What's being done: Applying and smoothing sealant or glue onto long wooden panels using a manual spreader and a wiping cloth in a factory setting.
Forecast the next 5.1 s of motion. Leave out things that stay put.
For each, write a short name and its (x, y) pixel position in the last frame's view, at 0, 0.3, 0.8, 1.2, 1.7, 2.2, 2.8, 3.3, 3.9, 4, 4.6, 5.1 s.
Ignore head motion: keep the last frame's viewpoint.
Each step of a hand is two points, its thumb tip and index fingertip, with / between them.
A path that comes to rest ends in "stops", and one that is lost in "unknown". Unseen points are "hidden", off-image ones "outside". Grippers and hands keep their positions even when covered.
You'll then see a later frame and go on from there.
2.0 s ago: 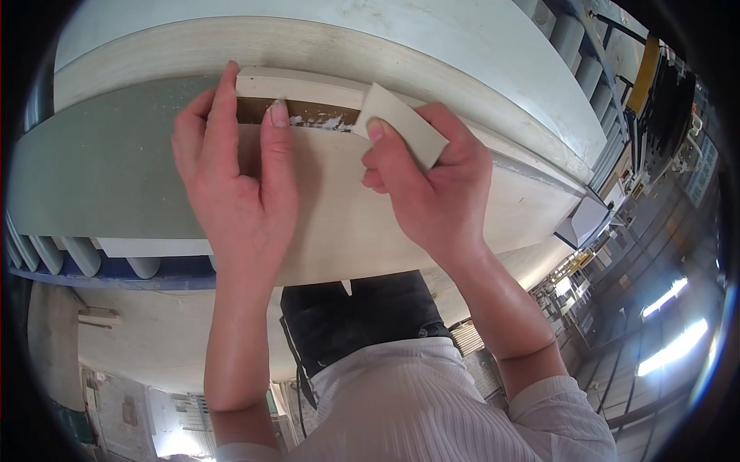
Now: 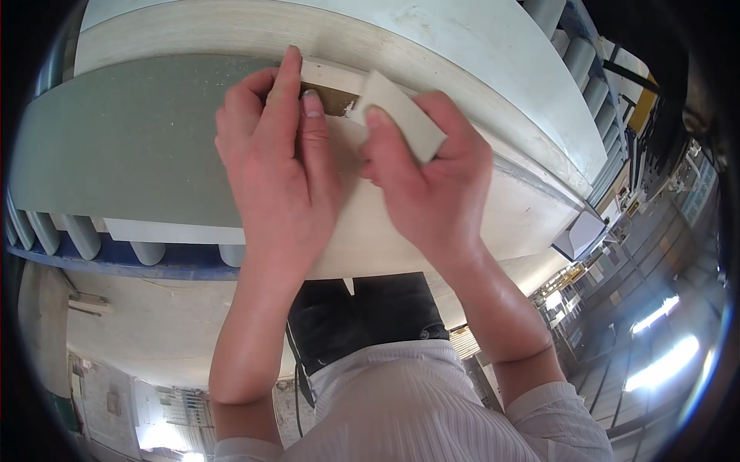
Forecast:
small cream spreader card: (399, 117) (392, 113) (378, 60) (520, 161) (547, 206) (529, 180) (528, 178) (522, 178) (522, 178) (514, 175) (509, 173) (508, 172)
left hand: (310, 106)/(300, 58) (314, 105)/(302, 61) (316, 114)/(291, 66) (234, 75)/(168, 41) (433, 195)/(462, 145) (449, 167)/(459, 108) (460, 156)/(469, 108) (463, 156)/(469, 110) unknown
right hand: (365, 115)/(379, 119) (366, 116)/(379, 122) (351, 57)/(352, 66) (519, 156)/(502, 152) (546, 202)/(537, 198) (524, 179)/(517, 182) (522, 175)/(515, 176) (516, 176)/(510, 179) (514, 175)/(510, 181) (509, 172)/(507, 178) stops

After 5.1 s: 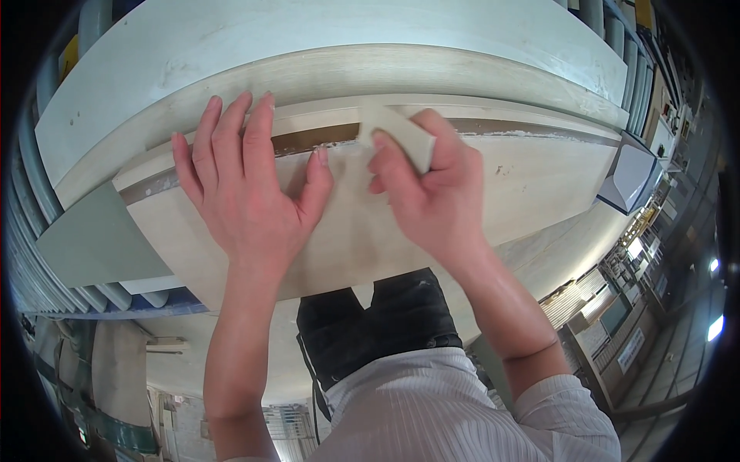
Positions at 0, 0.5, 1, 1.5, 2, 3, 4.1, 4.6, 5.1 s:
small cream spreader card: (397, 135) (412, 136) (382, 134) (314, 145) (598, 163) (546, 133) (542, 134) (531, 134) (532, 133)
left hand: (314, 149)/(270, 102) (313, 150)/(269, 103) (288, 149)/(270, 102) (283, 157)/(245, 96) (504, 206)/(521, 160) (402, 115)/(396, 75) (407, 115)/(399, 82) (405, 115)/(397, 83) unknown
right hand: (387, 136)/(394, 145) (388, 139)/(393, 142) (365, 146)/(371, 150) (324, 153)/(328, 141) (596, 164)/(590, 160) (539, 134)/(534, 133) (531, 136)/(528, 131) stops

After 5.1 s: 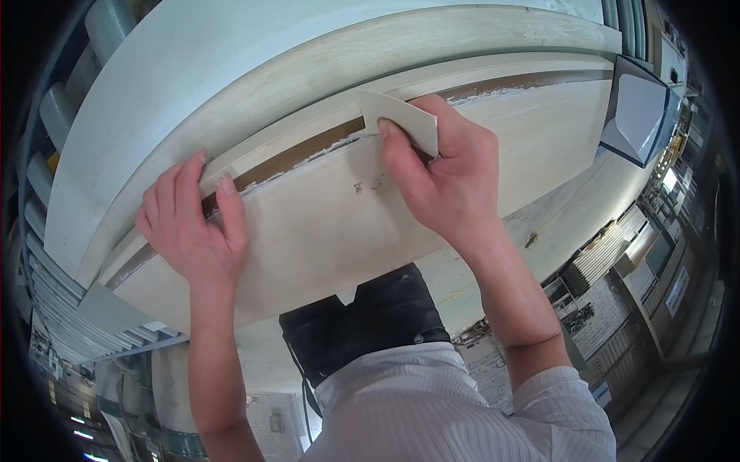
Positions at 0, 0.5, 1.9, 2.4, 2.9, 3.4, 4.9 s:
small cream spreader card: (398, 120) (413, 117) (490, 312) (441, 402) (507, 356) (547, 305) (575, 281)
right hand: (388, 125)/(391, 122) (395, 122)/(397, 119) (485, 320)/(482, 315) (438, 407)/(440, 398) (505, 362)/(503, 354) (544, 310)/(543, 300) (574, 284)/(574, 271)

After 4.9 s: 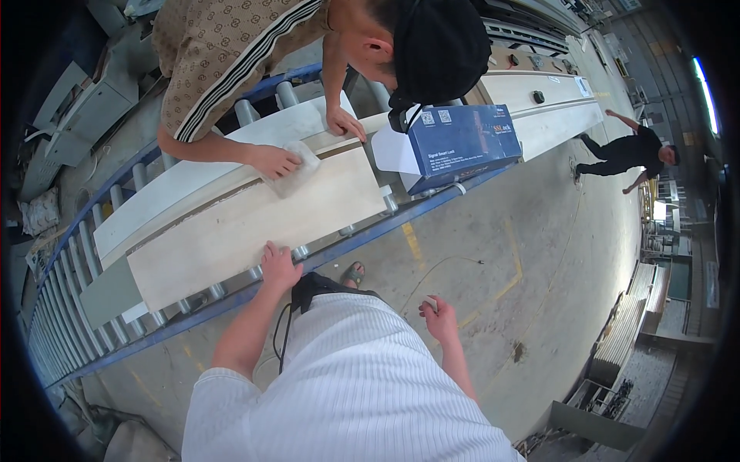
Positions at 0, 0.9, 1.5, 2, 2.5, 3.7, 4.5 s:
small cream spreader card: (430, 304) (422, 310) (415, 309) (403, 298) (406, 248) (376, 221) (373, 217)
left hand: (299, 267)/(285, 250) (297, 271)/(283, 251) (297, 272)/(283, 252) (295, 273)/(283, 253) (298, 266)/(282, 251) (377, 235)/(377, 238) (372, 230)/(370, 237)
right hand: (425, 305)/(426, 297) (415, 312)/(417, 305) (412, 312)/(414, 305) (399, 300)/(405, 295) (410, 252)/(410, 246) (381, 216)/(378, 225) (374, 212)/(369, 220)

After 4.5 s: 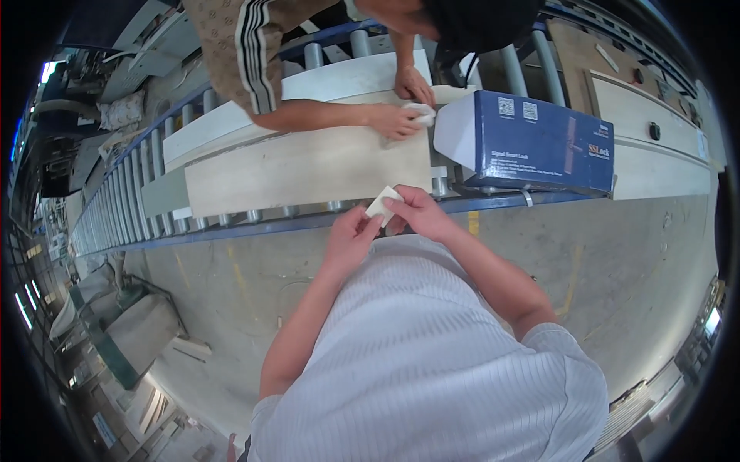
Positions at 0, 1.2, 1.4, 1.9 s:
small cream spreader card: (385, 206) (421, 120) (425, 110) (426, 110)
left hand: (379, 219)/(375, 225) (369, 191)/(345, 164) (377, 195)/(338, 159) (377, 196)/(336, 158)
right hand: (386, 201)/(381, 207) (431, 109)/(435, 107) stops

